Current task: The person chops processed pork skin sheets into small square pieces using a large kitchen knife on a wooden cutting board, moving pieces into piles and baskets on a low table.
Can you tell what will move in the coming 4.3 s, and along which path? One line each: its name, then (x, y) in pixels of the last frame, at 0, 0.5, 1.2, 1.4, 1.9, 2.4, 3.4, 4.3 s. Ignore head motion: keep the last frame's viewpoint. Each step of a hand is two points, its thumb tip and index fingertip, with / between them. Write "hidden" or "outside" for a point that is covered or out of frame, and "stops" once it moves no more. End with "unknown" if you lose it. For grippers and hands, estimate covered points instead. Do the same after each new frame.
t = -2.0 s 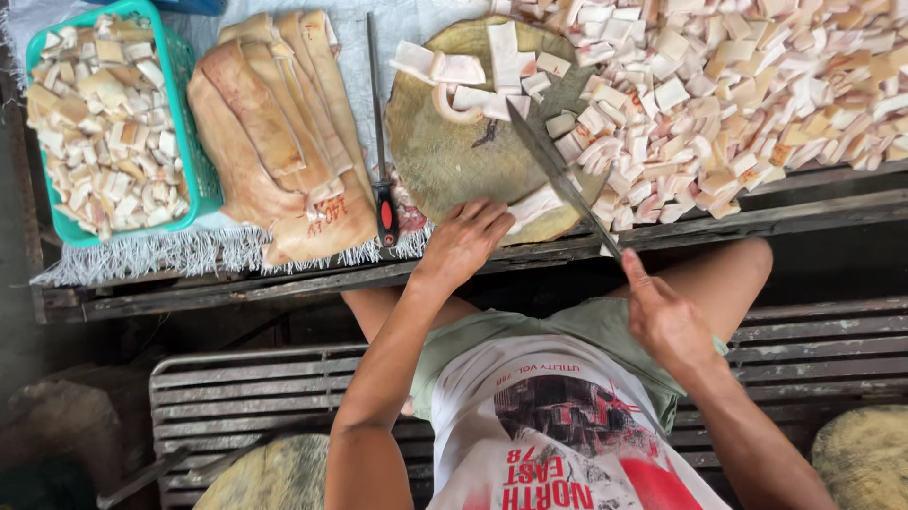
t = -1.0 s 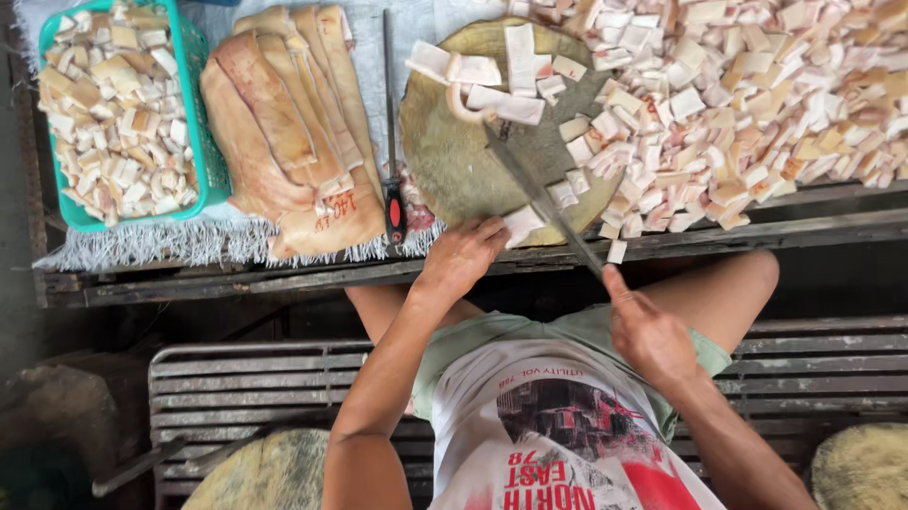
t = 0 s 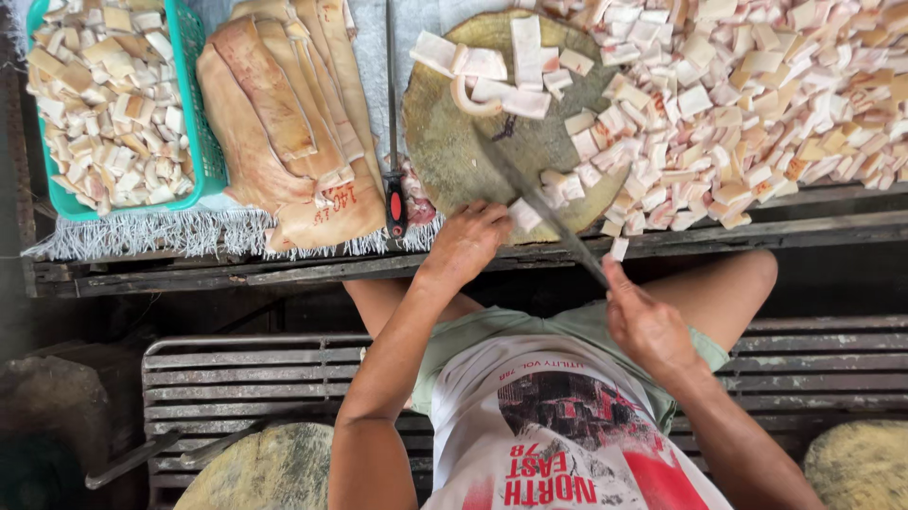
large kitchen knife: (546, 213) (559, 216) (586, 166) (598, 159) (604, 163) (560, 198) (558, 191) (546, 227)
flat pork skin strip: (454, 58) (454, 58) (463, 49) (509, 34) (541, 209) (543, 215) (544, 207) hidden
left hand: (496, 235)/(505, 224) (416, 94)/(433, 31) (450, 53)/(452, 35) (488, 47)/(491, 25) (534, 223)/(517, 208) (523, 238)/(516, 202) (534, 230)/(524, 204) (447, 142)/(446, 118)
right hand: (613, 311)/(604, 263) (630, 310)/(623, 266) (642, 271)/(642, 223) (647, 269)/(651, 227) (648, 287)/(661, 240) (626, 307)/(621, 259) (627, 299)/(621, 255) (633, 324)/(621, 277)

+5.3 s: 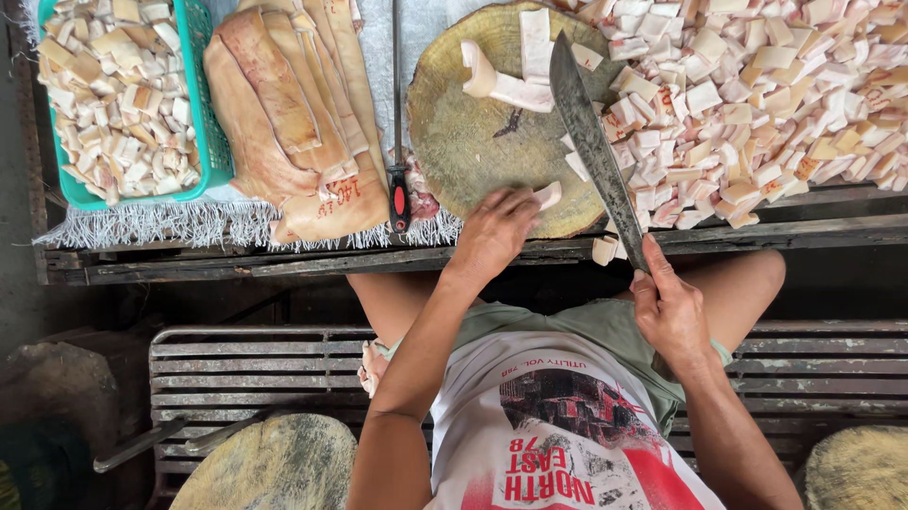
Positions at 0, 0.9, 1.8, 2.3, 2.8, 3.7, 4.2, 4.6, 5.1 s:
large kitchen knife: (602, 163) (616, 151) (586, 175) (604, 158) (644, 144) (588, 168) (565, 179) (530, 206) (543, 228)
bent pork skin strip: (478, 69) (478, 69) (478, 64) (543, 189) (540, 199) (526, 207) (520, 207) (515, 213) hidden
left hand: (532, 223)/(534, 203) (521, 222)/(510, 196) (494, 86)/(469, 67) (512, 210)/(524, 196) (512, 220)/(519, 207) (516, 229)/(515, 212) (515, 231)/(512, 221) (503, 225)/(499, 210) (446, 66)/(451, 34)
right hand: (645, 280)/(651, 237) (647, 293)/(662, 272) (648, 280)/(643, 241) (648, 289)/(654, 243) (654, 300)/(673, 268) (644, 297)/(651, 255) (625, 305)/(628, 265) (611, 314)/(601, 268) (624, 327)/(615, 286)

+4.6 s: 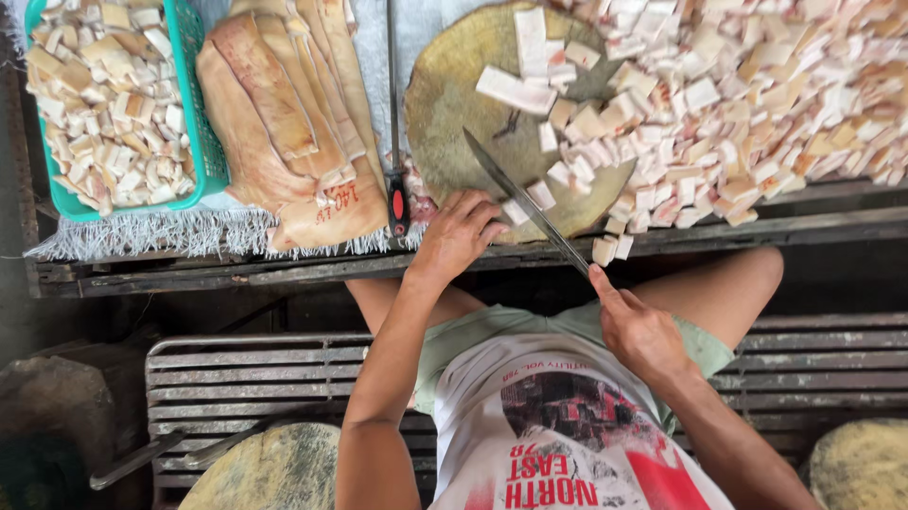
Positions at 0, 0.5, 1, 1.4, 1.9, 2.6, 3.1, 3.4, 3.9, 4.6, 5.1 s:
large kitchen knife: (528, 204) (541, 226) (577, 195) (595, 169) (660, 138) (536, 193) (527, 195) (602, 141) (567, 188) (584, 173) (593, 158)
rectangular pork skin strip: (515, 91) (515, 91) (509, 102) (498, 144) (521, 204) (523, 204) (515, 201) (512, 195) (518, 200) hidden hidden
wide pork skin strip: (531, 44) (531, 44) (531, 44) (531, 44) (531, 44) (531, 44) (531, 44) (531, 44) (531, 44) (530, 66) (513, 205)
left hand: (502, 224)/(497, 209) (442, 66)/(446, 35) (501, 111)/(493, 98) (475, 161)/(473, 134) (501, 231)/(496, 201) (505, 228)/(499, 209) (509, 221)/(500, 209) (515, 223)/(498, 204) (431, 139)/(434, 122) (525, 63)/(520, 46) (516, 228)/(515, 198)
right hand: (610, 310)/(599, 265) (623, 323)/(614, 282) (648, 307)/(647, 265) (651, 274)/(649, 232) (667, 287)/(692, 254) (611, 310)/(602, 262) (607, 304)/(599, 260) (640, 302)/(657, 267) (629, 313)/(631, 270) (651, 277)/(647, 236) (641, 278)/(648, 235)

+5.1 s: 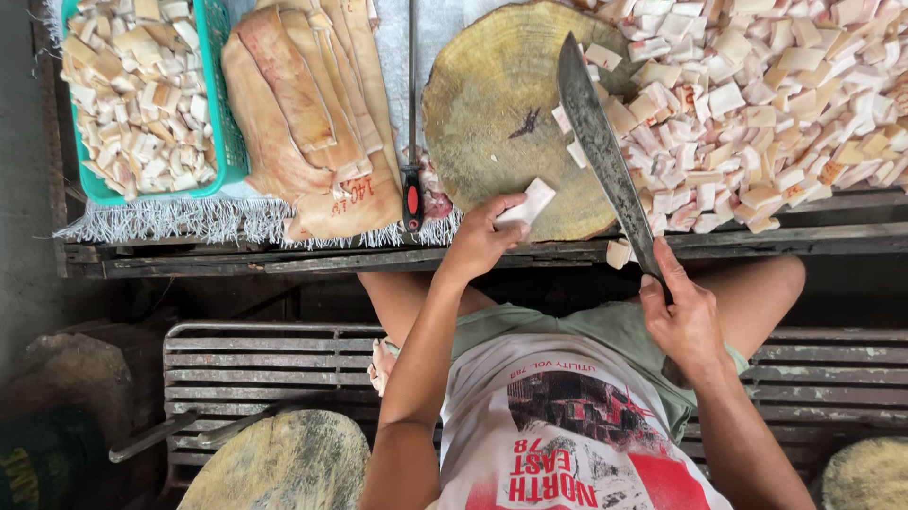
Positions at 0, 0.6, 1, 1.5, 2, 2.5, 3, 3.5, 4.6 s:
large kitchen knife: (607, 160) (551, 204) (573, 172) (639, 149) (602, 160) (549, 221) (658, 114) (718, 89) outside
left hand: (527, 228)/(527, 199) (508, 234)/(502, 201) (514, 240)/(505, 208) (515, 234)/(509, 213) (514, 239)/(502, 219) (439, 158)/(434, 154) (568, 61)/(581, 26) (591, 96)/(572, 44) (656, 1)/outside
right hand: (652, 283)/(661, 239) (616, 319)/(610, 274) (627, 308)/(625, 285) (629, 312)/(630, 272) (632, 319)/(648, 282) (628, 331)/(622, 287) (687, 242)/(699, 202) (710, 226)/(735, 179) (707, 110)/(754, 49)

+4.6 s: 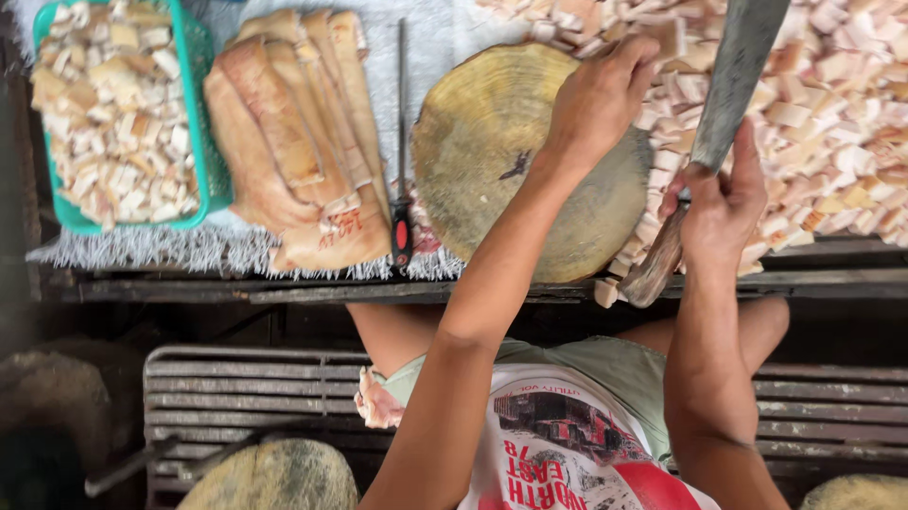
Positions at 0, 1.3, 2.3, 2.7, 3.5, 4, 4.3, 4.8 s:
large kitchen knife: (738, 71) (324, 97) (601, 208) (586, 223) (594, 245) (565, 222) (579, 233) (591, 217)
pork skin sheet: (272, 113) (233, 107) (549, 191) (546, 205) (546, 220) (545, 230) (546, 232) (513, 271)
left hand: (653, 65)/(649, 44) (213, 169)/(203, 161) (511, 228)/(477, 180) (522, 254)/(480, 202) (512, 270)/(475, 221) (520, 295)/(481, 246) (521, 296)/(480, 246) (476, 296)/(485, 250)
right hand: (697, 170)/(742, 117) (388, 211)/(379, 159) (638, 335)/(650, 294) (640, 350)/(649, 311) (641, 363)/(647, 325) (626, 352)/(638, 313) (617, 353)/(616, 333) (643, 336)/(644, 289)

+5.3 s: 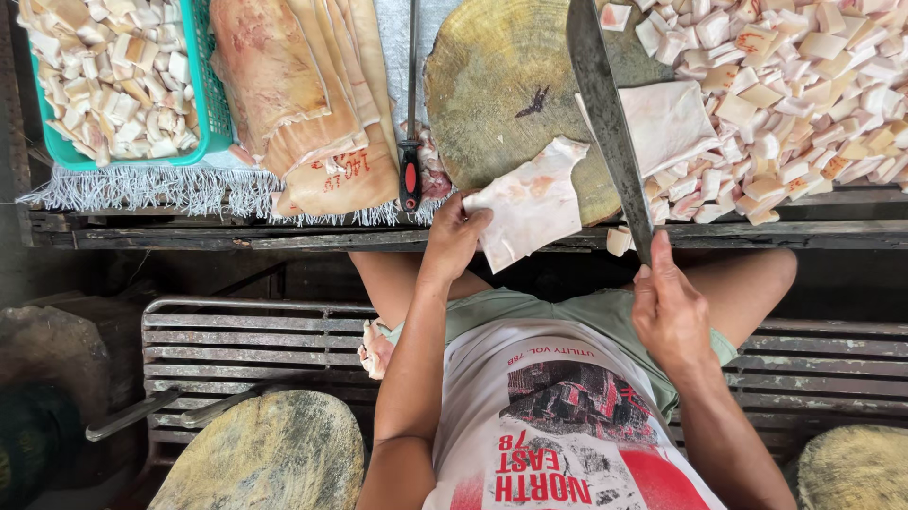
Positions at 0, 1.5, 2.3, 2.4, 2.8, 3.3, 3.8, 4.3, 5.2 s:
large kitchen knife: (610, 127) (828, 187) (562, 142) (542, 155) (808, 135) (566, 150) (532, 145) (524, 160) (668, 124)
pork skin sheet: (529, 203) (528, 177) (537, 170) (533, 173) (537, 171) (523, 180) (515, 174) (516, 178) (593, 178)
left hand: (488, 211)/(487, 196) (496, 189)/(484, 170) (509, 177)/(487, 155) (503, 180)/(476, 154) (503, 181)/(478, 154) (507, 180)/(489, 155) (489, 188)/(462, 160) (480, 192)/(474, 145) (557, 185)/(608, 137)
right hand: (645, 273)/(664, 234) (701, 280)/(761, 268) (615, 271)/(619, 227) (606, 273)/(605, 227) (688, 279)/(740, 266) (618, 274)/(618, 227) (604, 276)/(604, 232) (599, 282)/(593, 229) (658, 252)/(686, 209)

